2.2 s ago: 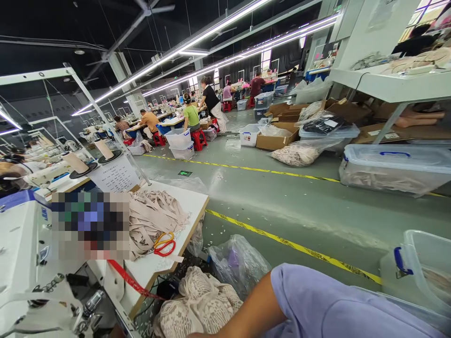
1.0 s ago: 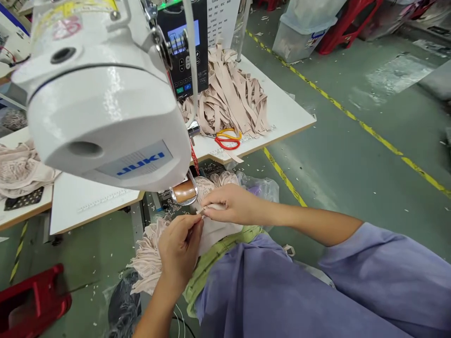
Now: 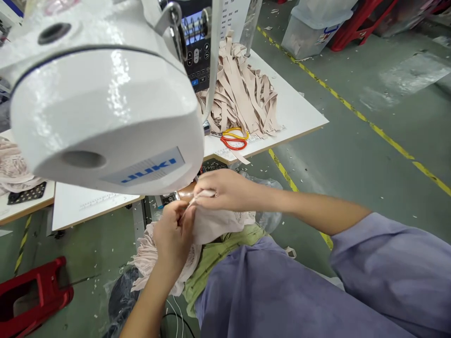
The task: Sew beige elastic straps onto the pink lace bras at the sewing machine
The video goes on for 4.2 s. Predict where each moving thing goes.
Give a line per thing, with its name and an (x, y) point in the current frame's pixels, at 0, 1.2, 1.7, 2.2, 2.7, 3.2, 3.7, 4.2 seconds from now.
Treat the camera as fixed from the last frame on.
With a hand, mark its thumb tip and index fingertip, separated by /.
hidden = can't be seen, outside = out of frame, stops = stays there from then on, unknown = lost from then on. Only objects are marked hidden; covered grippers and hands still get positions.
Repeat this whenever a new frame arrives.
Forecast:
pink lace bra: (213, 225) (206, 215) (209, 207) (211, 205) (208, 204) (204, 208) (169, 267) (195, 238)
beige elastic strap: (200, 196) hidden hidden hidden hidden hidden (171, 221) (176, 216)
left hand: (189, 208)/(188, 208) (182, 209)/(188, 194) (184, 204)/(185, 190) (186, 204)/(190, 203) (185, 206)/(187, 192) (185, 209)/(183, 206) (161, 237)/(167, 247) (180, 221)/(186, 220)
right hand: (200, 199)/(201, 204) (205, 196)/(197, 181) (198, 179)/(186, 176) (199, 177)/(185, 173) (200, 180)/(187, 168) (205, 188)/(207, 191) (173, 219)/(173, 227) (193, 229)/(193, 226)

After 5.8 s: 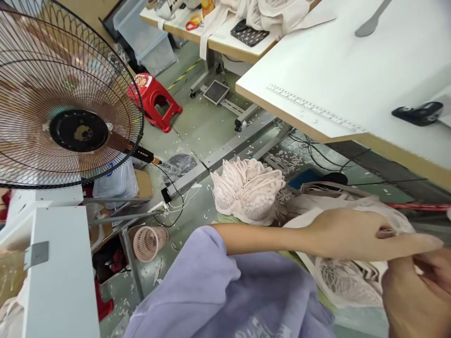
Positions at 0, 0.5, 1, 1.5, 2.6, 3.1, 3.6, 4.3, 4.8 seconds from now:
scissors with red and yellow handles: hidden hidden outside outside (439, 288) outside outside stops
pink lace bra: (345, 268) (349, 268) (442, 269) outside outside outside hidden outside outside
left hand: (421, 246)/(376, 247) (403, 247)/(390, 255) outside/(445, 231) outside outside outside unknown

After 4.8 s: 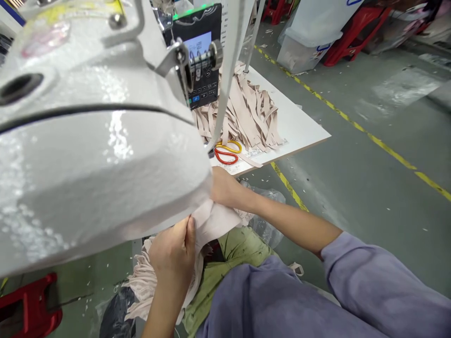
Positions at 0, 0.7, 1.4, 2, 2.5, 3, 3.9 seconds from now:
pink lace bra: (213, 223) (199, 234) (203, 232) (213, 252) (235, 250) (217, 258) (236, 265)
beige elastic strap: hidden hidden hidden (225, 217) (266, 269) (148, 241) hidden
left hand: (187, 222)/(187, 214) (172, 230)/(177, 223) (180, 226)/(185, 222) (197, 250)/(193, 236) (207, 260)/(213, 256) (162, 241)/(161, 248) (220, 244)/(214, 230)
right hand: (191, 185)/(189, 182) (187, 201)/(198, 204) (192, 189)/(200, 191) (221, 229)/(218, 229) (239, 286)/(242, 289) (271, 234)/(264, 236) (231, 135)/(228, 138)

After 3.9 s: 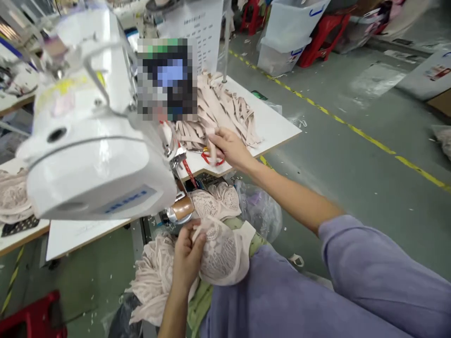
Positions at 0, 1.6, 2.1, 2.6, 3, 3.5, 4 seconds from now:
pink lace bra: (220, 250) (201, 238) (200, 236) (201, 233) (201, 230) (201, 228) (202, 225)
beige elastic strap: (212, 146) hidden hidden hidden hidden (182, 204) hidden
left hand: (205, 233)/(201, 223) (178, 225)/(183, 213) (183, 225)/(187, 212) (180, 216)/(185, 207) (180, 215)/(184, 208) (179, 219)/(183, 211) (175, 222)/(180, 214)

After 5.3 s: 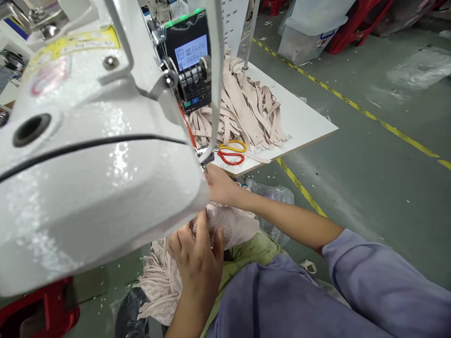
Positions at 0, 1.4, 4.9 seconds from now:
pink lace bra: (227, 227) (217, 230) hidden
left hand: (215, 230)/(203, 208) (199, 220)/(179, 212) unknown
right hand: (195, 185)/(194, 185) (212, 212)/(217, 204) unknown

